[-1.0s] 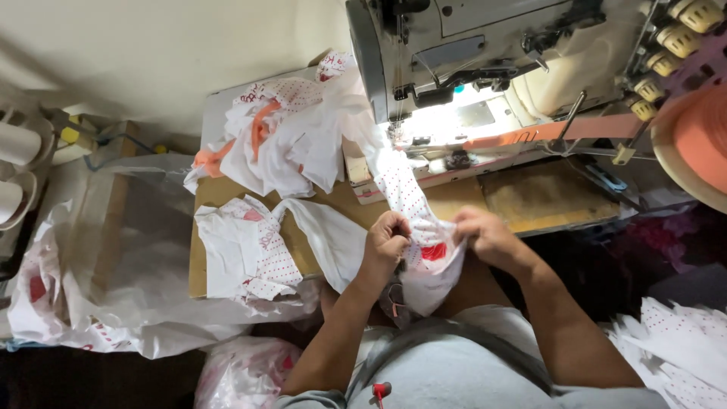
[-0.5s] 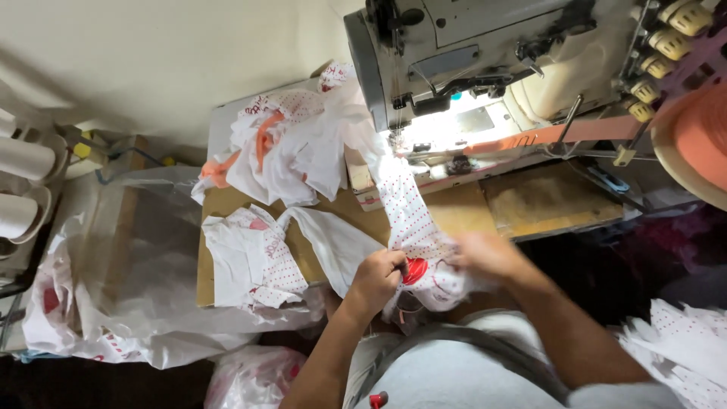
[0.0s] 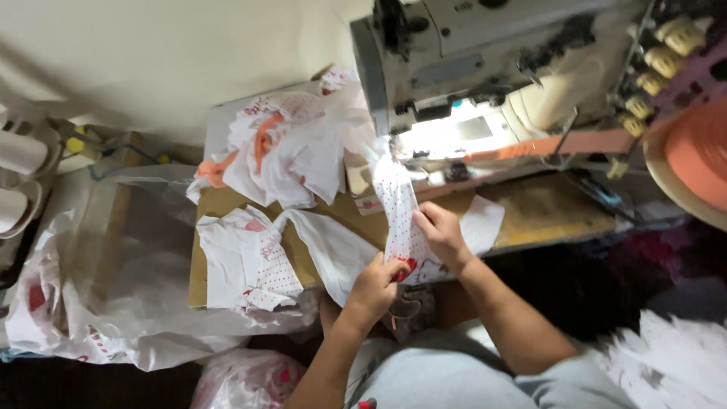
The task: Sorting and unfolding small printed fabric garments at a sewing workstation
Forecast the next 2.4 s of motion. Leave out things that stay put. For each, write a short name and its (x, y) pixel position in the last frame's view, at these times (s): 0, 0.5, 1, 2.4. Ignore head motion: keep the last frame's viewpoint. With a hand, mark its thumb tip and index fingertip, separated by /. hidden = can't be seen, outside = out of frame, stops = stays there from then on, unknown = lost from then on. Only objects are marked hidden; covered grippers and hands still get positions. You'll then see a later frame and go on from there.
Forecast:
white garment with red dots and red print: (411, 248) (383, 210) (362, 171) (445, 236)
left hand: (391, 277)/(408, 270) (361, 191)/(368, 191) (397, 193)/(392, 180) (367, 252)/(362, 246)
right hand: (414, 211)/(415, 219) (420, 209)/(415, 217) (419, 208)/(419, 186) (504, 220)/(495, 208)

